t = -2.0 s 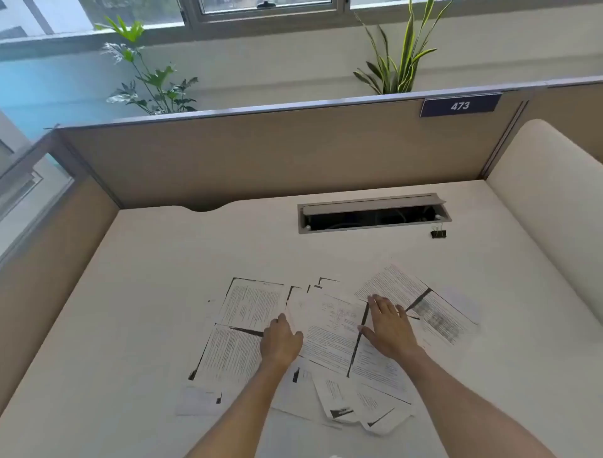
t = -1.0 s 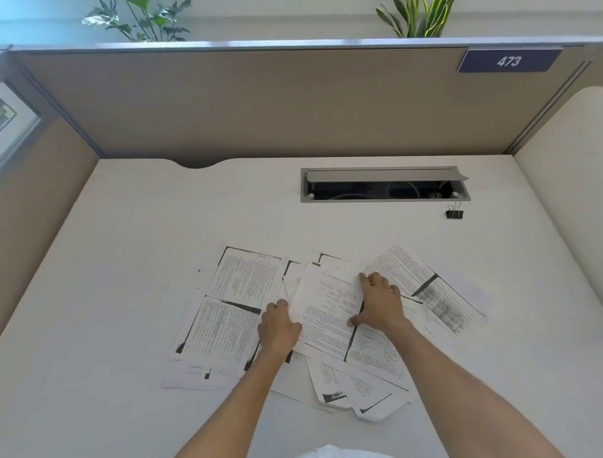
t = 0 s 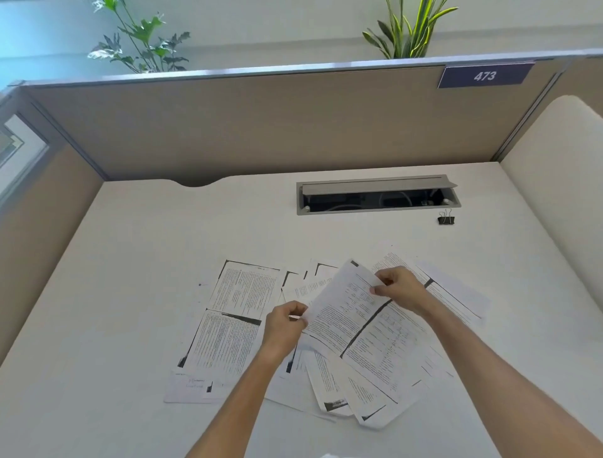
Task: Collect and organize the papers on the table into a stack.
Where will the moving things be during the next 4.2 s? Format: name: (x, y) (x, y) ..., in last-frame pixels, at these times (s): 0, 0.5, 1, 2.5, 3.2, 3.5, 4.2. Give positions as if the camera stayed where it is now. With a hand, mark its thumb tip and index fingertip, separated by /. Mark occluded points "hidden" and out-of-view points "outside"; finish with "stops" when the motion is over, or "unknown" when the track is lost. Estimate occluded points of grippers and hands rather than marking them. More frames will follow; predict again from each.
printed sheet with handwritten notes (top of paper stack): (366, 329) (407, 319) (423, 344) (376, 313) stops
printed sheet with gray table: (443, 291) (443, 291) (443, 291) (452, 252) (446, 257) (446, 259) (447, 263)
left hand: (303, 322)/(311, 316) (296, 319)/(295, 297) (317, 325)/(303, 302) (335, 320)/(340, 308) (338, 317)/(338, 304) stops
right hand: (370, 291)/(374, 295) (437, 286)/(429, 286) (469, 329)/(465, 323) (423, 278)/(427, 267) (411, 284)/(426, 270) (411, 284)/(426, 272) (411, 286)/(420, 274)

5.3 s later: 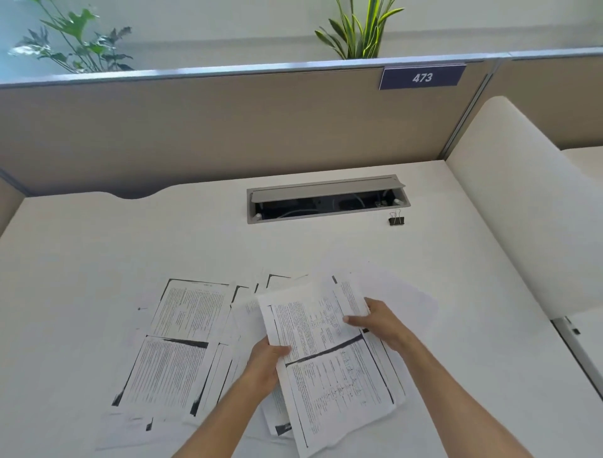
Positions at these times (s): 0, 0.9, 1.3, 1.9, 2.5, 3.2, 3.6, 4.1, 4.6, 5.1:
printed sheet with handwritten notes (top of paper stack): (327, 354) (398, 332) (374, 322) (345, 313) (345, 310) (346, 309) (354, 303) (359, 318) (351, 342) (355, 355)
blank white sheet: (396, 297) (396, 297) (396, 297) (396, 297) (388, 280) (382, 269) (392, 282) hidden hidden hidden
crumpled printed sheets: (275, 411) (305, 354) (310, 361) (313, 379) stops
left hand: (293, 354)/(295, 337) (268, 311)/(265, 302) (307, 324)/(292, 320) (310, 322)/(309, 313) (313, 324)/(313, 316) (313, 317)/(311, 305) (319, 304)/(317, 296) (306, 316)/(302, 302) (252, 322)/(224, 304) (268, 327)/(240, 292)
right hand: (340, 319)/(343, 308) (423, 321)/(421, 310) (388, 294)/(381, 290) (359, 242)/(354, 254) (346, 255)/(336, 243) (348, 251)/(340, 230) (369, 235)/(358, 247) (372, 287)/(368, 281) (369, 315)/(366, 306) (375, 332)/(371, 322)

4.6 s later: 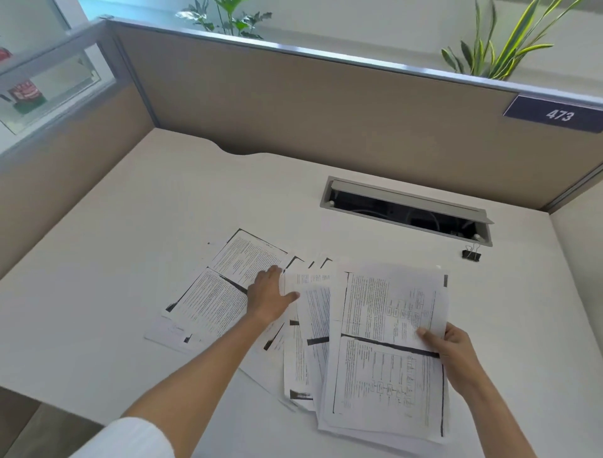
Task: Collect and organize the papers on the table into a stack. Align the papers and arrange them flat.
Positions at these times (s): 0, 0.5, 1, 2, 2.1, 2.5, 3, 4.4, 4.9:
printed sheet with handwritten notes (top of paper stack): (388, 348) (386, 363) (383, 359) (356, 341) (361, 336) (363, 309) (345, 310) (391, 312) (379, 304)
left hand: (299, 291)/(279, 266) (310, 303)/(295, 262) (300, 289)/(293, 257) (334, 325)/(338, 312) (333, 325)/(341, 313) (314, 302)/(319, 300) (306, 307)/(313, 296) (322, 268)/(314, 241) (319, 272)/(317, 243)
right hand: (417, 329)/(414, 321) (416, 349)/(413, 339) (411, 344)/(410, 335) (394, 325)/(409, 301) (396, 328)/(402, 299) (396, 321)/(397, 304) (368, 328)/(373, 313) (416, 325)/(418, 318) (402, 315)/(403, 308)

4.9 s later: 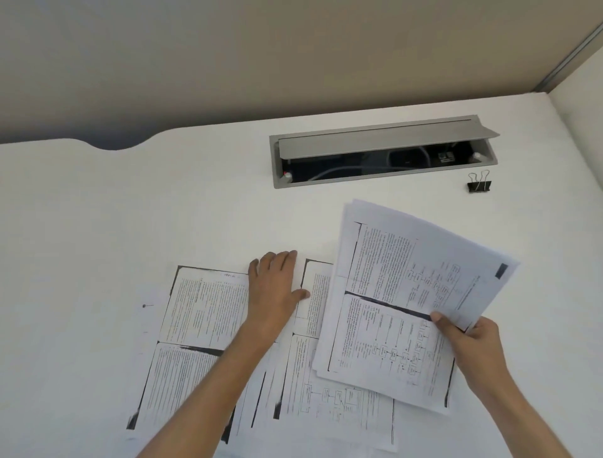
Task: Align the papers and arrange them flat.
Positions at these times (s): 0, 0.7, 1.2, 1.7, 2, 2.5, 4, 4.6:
printed sheet with handwritten notes (top of paper stack): (400, 308) (368, 320) (354, 338) (359, 369) (331, 367) (331, 345) (358, 348) (334, 369)
printed sheets with black margin lines: (316, 359) (293, 364) (337, 409) hidden hidden hidden hidden hidden
printed sheet with thick black bars: hidden hidden hidden outside outside outside (265, 412) outside
left hand: (309, 286)/(291, 246) (305, 312)/(300, 305) (311, 349)/(319, 329) (283, 378)/(281, 361) (285, 374)/(275, 346) (282, 364)/(280, 337) (281, 316)/(261, 276) (290, 363)/(288, 344)
right hand: (435, 313)/(435, 307) (395, 324)/(394, 307) (405, 340)/(423, 291) (418, 365)/(440, 374) (381, 363)/(388, 371) (375, 351)/(373, 357) (392, 350)/(386, 338) (366, 376)/(365, 362)

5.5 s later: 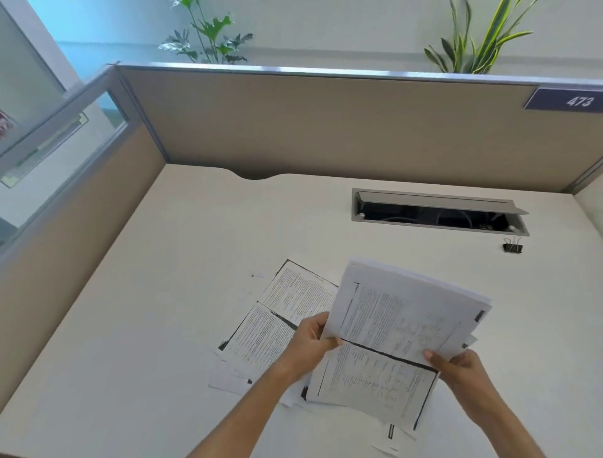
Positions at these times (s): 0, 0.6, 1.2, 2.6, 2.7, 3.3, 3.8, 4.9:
printed sheet with handwritten notes (top of paper stack): (391, 349) (364, 339) (349, 320) (328, 330) (332, 325) (346, 269) (334, 279) (348, 328)
left hand: (342, 339)/(351, 324) (291, 281)/(271, 253) (291, 277)/(286, 248) (293, 330)/(297, 320) (295, 323)/(302, 314) (296, 286)/(299, 276) (293, 288)/(292, 272) (298, 288)/(287, 254)
right hand: (426, 355)/(420, 338) (397, 338)/(393, 342) (381, 313)/(386, 325) (355, 329)/(352, 326) (355, 323)/(356, 318) (378, 296)/(382, 293) (362, 296)/(364, 307) (373, 326)/(370, 320)

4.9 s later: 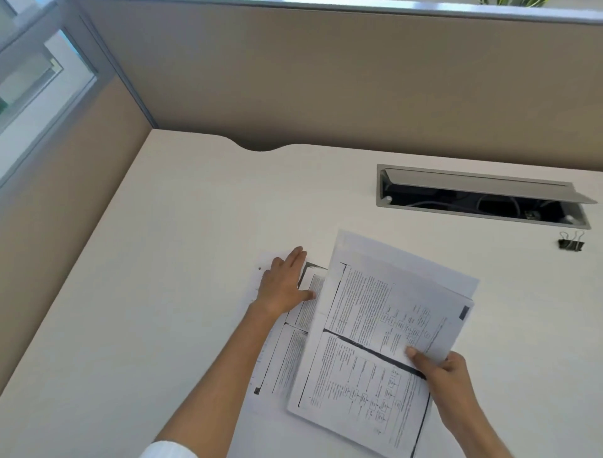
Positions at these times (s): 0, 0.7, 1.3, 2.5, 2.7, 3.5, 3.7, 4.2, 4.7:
printed sheet with handwritten notes (top of paper stack): (377, 349) (379, 350) (360, 364) (365, 344) (371, 335) (369, 343) (355, 348) (360, 329) (402, 312)
printed sheet with dark smudge: (294, 335) (298, 339) (274, 376) hidden hidden hidden hidden hidden hidden
pale handwritten sheet: (259, 378) (259, 378) (259, 378) (259, 378) (259, 378) (267, 355) (261, 362) (276, 318) hidden
left hand: (314, 293)/(301, 250) (308, 292)/(291, 252) (316, 339)/(315, 328) (323, 350)/(328, 332) (287, 329)/(307, 304) (276, 296)/(269, 261) (280, 299)/(268, 271) (286, 287)/(302, 277) (348, 287)/(360, 286)
right hand: (409, 350)/(406, 341) (409, 351)/(406, 340) (389, 367)/(387, 359) (397, 350)/(403, 359) (411, 339)/(408, 339) (397, 346)/(396, 335) (386, 349)/(382, 338) (398, 349)/(385, 314) (448, 325)/(462, 301)

